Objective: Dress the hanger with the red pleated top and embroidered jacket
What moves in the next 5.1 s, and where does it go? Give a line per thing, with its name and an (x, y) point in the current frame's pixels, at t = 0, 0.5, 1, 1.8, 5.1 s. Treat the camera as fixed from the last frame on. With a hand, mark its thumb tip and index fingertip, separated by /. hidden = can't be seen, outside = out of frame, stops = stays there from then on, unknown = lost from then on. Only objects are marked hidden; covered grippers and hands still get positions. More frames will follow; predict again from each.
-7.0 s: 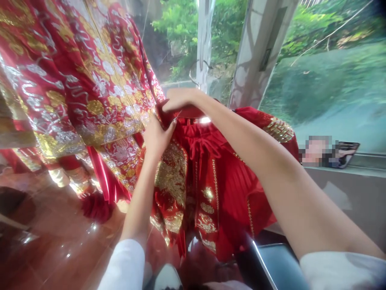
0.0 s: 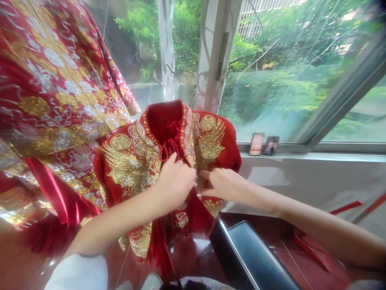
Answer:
red jacket with gold phoenix embroidery: (175, 165) (171, 167) (178, 170) (177, 167) (177, 155)
left hand: (196, 176)/(191, 176) (151, 105)/(134, 114) (129, 133)/(128, 134) (139, 121)/(130, 130) (168, 236)/(167, 242)
right hand: (202, 184)/(207, 180) (182, 99)/(187, 110) (210, 126)/(211, 124) (189, 111)/(199, 119) (194, 230)/(196, 225)

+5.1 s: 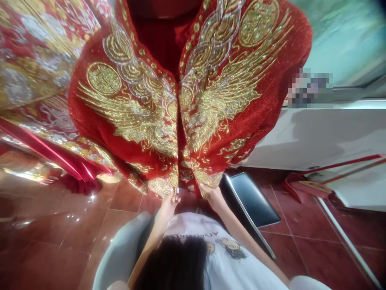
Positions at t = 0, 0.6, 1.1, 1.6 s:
left hand: (175, 189)/(175, 193) (181, 185)/(180, 189) (187, 186)/(186, 192) unknown
right hand: (200, 185)/(201, 179) (195, 185)/(197, 181) (191, 186)/(193, 181) (191, 185)/(192, 179)

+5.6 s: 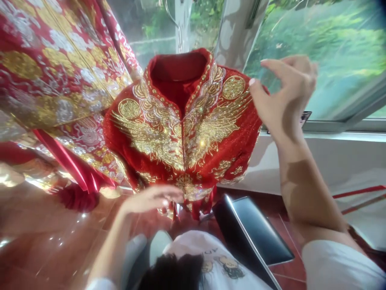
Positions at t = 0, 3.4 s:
red jacket with gold phoenix embroidery: (183, 137) (185, 145)
left hand: (170, 200)/(168, 188) (166, 123)/(180, 107)
right hand: (248, 85)/(250, 72) (180, 126)/(178, 123)

